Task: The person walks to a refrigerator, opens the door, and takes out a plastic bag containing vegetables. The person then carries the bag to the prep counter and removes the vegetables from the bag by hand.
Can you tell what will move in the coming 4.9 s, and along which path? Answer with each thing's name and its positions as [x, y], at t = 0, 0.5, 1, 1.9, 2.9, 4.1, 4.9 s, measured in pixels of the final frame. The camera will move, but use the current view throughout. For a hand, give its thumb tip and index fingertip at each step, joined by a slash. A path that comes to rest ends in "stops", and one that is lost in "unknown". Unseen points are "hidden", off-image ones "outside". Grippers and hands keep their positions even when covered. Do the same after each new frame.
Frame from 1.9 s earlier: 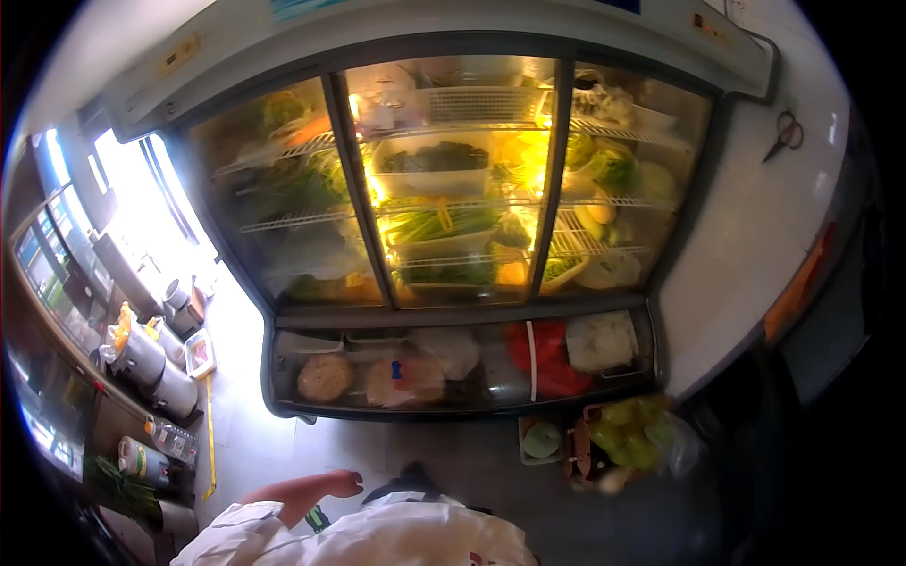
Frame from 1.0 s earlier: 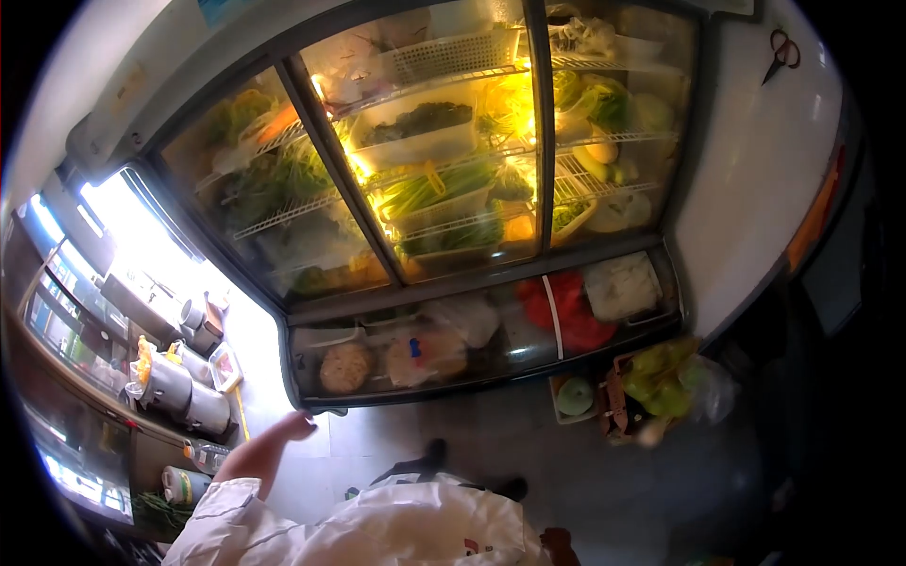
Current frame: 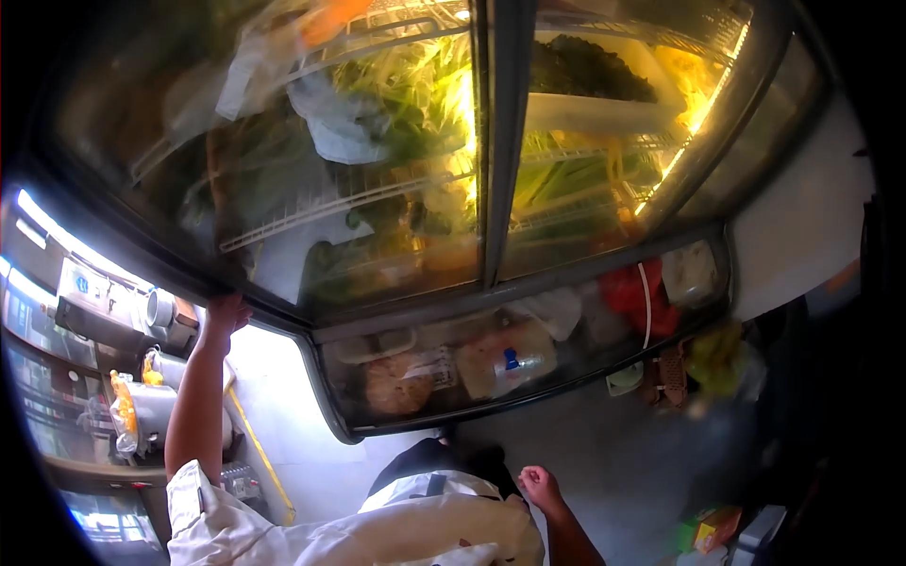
sliding glass fridge door: [304, 149] [322, 139] [452, 183] [438, 176] [428, 112] [357, 75] [331, 126]
left hand: [239, 293]/[240, 296] [240, 283]/[241, 286] [367, 263]/[365, 258] [397, 292]/[406, 288] [399, 323]/[414, 311] [314, 316]/[316, 308] [278, 402]/[272, 388]
right hand: [523, 475]/[524, 475] [530, 549]/[530, 550] [530, 510]/[526, 512] [429, 499]/[430, 500] [461, 496]/[460, 497] [474, 517]/[473, 518] [500, 514]/[497, 514]

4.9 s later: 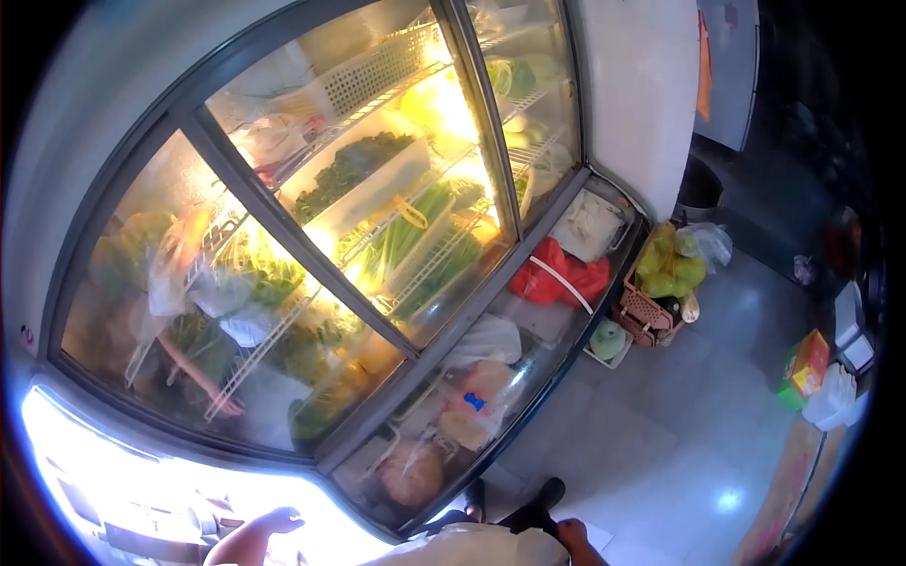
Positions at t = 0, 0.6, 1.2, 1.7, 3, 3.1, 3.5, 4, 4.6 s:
sliding glass fridge door: [371, 184] [371, 184] [371, 184] [352, 152] [291, 227] [290, 226] [291, 231] stops
yellow plastic bag: [436, 113] [436, 113] [436, 113] [436, 113] [436, 113] [424, 108] [434, 100] [458, 76] [591, 101]
bunch of long green beans: hidden hidden hidden hidden hidden [431, 135] [450, 125] [517, 69] [620, 76]

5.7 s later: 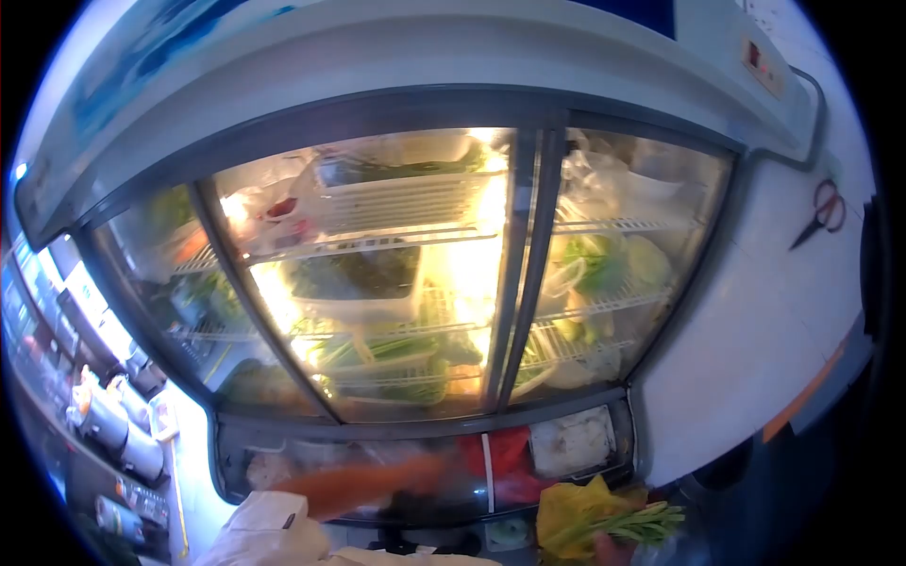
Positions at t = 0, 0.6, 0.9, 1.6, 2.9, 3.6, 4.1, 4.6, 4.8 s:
yellow plastic bag: [580, 521] [199, 527] [116, 535] hidden hidden hidden hidden hidden hidden
bunch of long green beans: [626, 526] [240, 514] [120, 502] hidden hidden hidden hidden hidden hidden
left hand: [447, 482]/[453, 473] outside outside unknown
right hand: [595, 531]/[625, 496] [237, 538]/[224, 500] [129, 526]/[119, 498] unknown

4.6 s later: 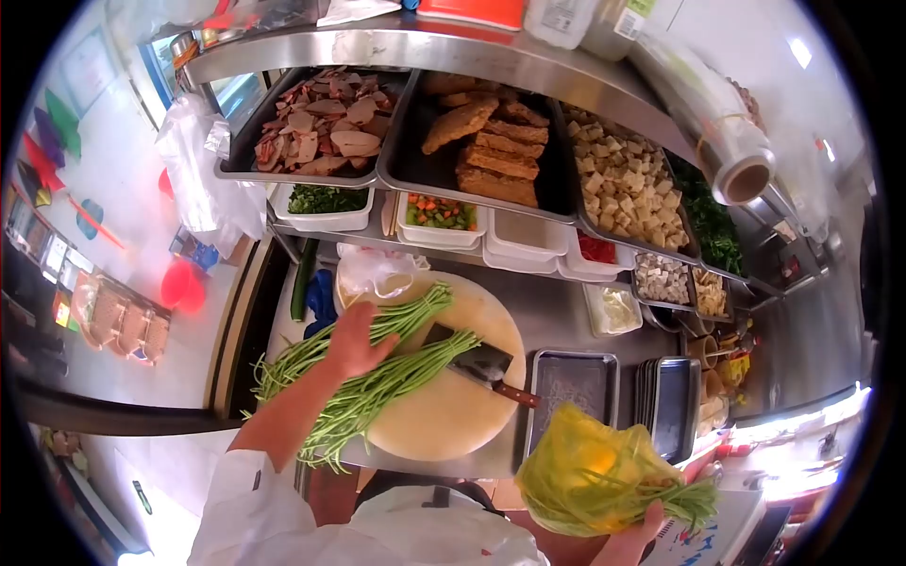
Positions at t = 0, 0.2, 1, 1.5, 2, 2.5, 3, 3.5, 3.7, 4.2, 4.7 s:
yellow plastic bag: [587, 474] [597, 466] [600, 502] [592, 514] [597, 526] [604, 523] [554, 521] [492, 448] [479, 448] [517, 464] [543, 465]
bunch of long green beans: [651, 498] [654, 486] [656, 534] [650, 538] [666, 522] [661, 540] [625, 555] [555, 441] [531, 417] [572, 433] [604, 459]
bunch of long green beans: [361, 368] [365, 369] [352, 366] [278, 397] [178, 560] [271, 412] [318, 361] [303, 378] stops
left hand: [392, 337]/[375, 307] [440, 351]/[416, 291] [426, 359]/[423, 307] [281, 410]/[231, 362] unknown
right hand: [649, 498]/[672, 466] [654, 491]/[675, 459] [658, 538]/[676, 502] [649, 548]/[666, 501] [664, 535]/[672, 489] [645, 549]/[670, 506] [607, 552]/[644, 521] [507, 454]/[538, 422] [495, 428]/[509, 393] [546, 445]/[553, 409] [574, 459]/[600, 451]

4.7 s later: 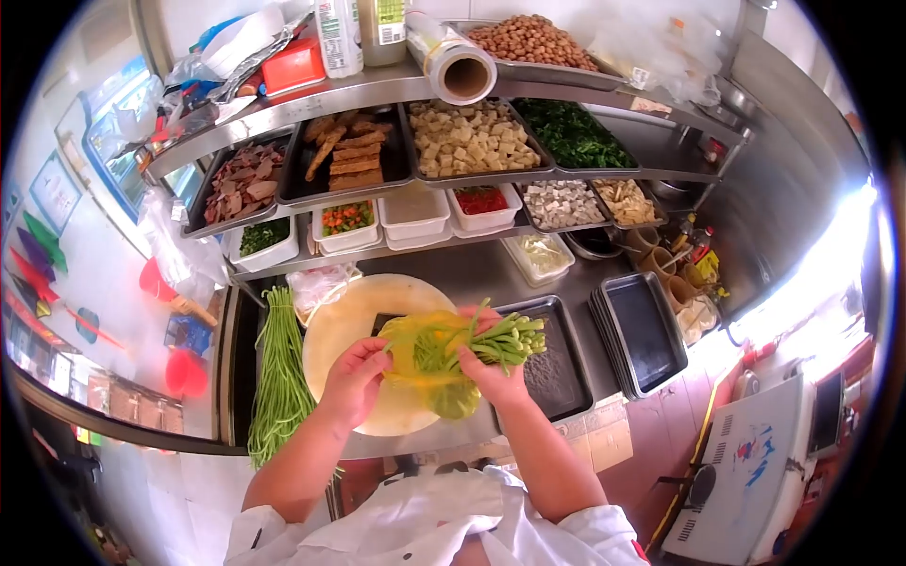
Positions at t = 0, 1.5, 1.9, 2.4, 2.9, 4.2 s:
yellow plastic bag: [432, 361] [464, 375] [468, 377] [463, 377] [438, 378] [466, 420]
bunch of long green beans: [488, 344] [533, 344] [541, 353] [534, 356] [510, 369] [480, 367]
single long green bean: hidden [377, 318] [356, 350] [268, 404] [417, 377] [426, 357]
left hand: [383, 361]/[387, 345] [362, 333]/[379, 336] [339, 324]/[341, 330] [208, 353]/[221, 356] [428, 381]/[432, 374] [438, 364]/[450, 353]
right hand: [459, 350]/[477, 335] [512, 331]/[536, 314] [519, 344]/[545, 328] [510, 345]/[539, 331] [479, 368]/[508, 341] [433, 379]/[443, 353]

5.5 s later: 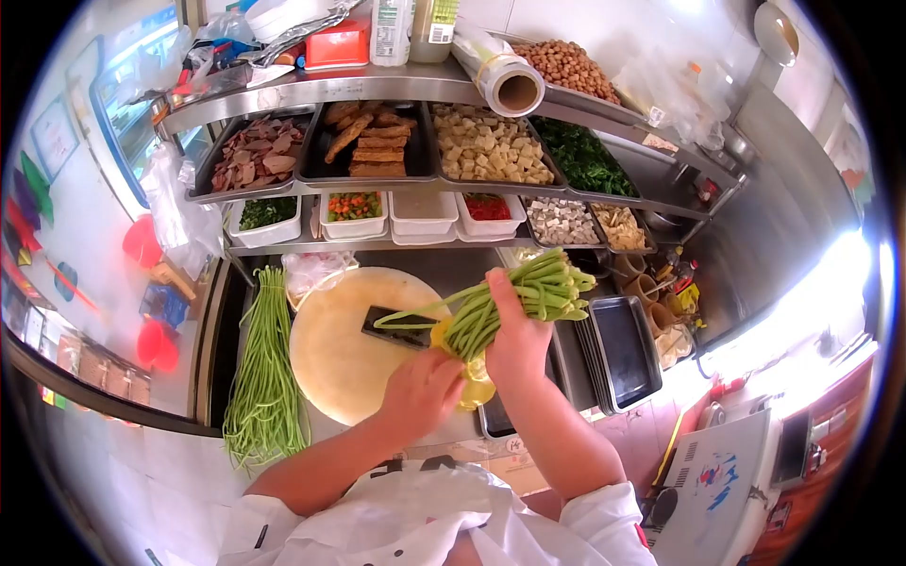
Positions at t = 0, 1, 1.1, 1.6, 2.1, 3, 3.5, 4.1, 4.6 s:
yellow plastic bag: [464, 371] [418, 380] [404, 367] [346, 348] stops
bunch of long green beans: [517, 300] [568, 187] [580, 189] [680, 290] [601, 383] [514, 368] [492, 385] [514, 386] [515, 388]
single long green bean: [403, 317] hidden hidden hidden hidden [419, 346] [486, 387] [434, 391] [433, 383]
left hand: [460, 381]/[458, 371] [366, 385]/[372, 371] [345, 381]/[349, 369] [284, 343]/[281, 341] [321, 393]/[314, 397] [399, 378]/[406, 356] [417, 414]/[432, 403] [394, 418]/[398, 412] [397, 420]/[404, 416]
right hand: [500, 276]/[504, 274] [752, 34]/[732, 26] [784, 58]/[767, 38] [771, 233]/[761, 222] [696, 334]/[693, 324] [487, 357]/[493, 344] [492, 362]/[485, 353] [509, 366]/[497, 348] [506, 368]/[494, 357]

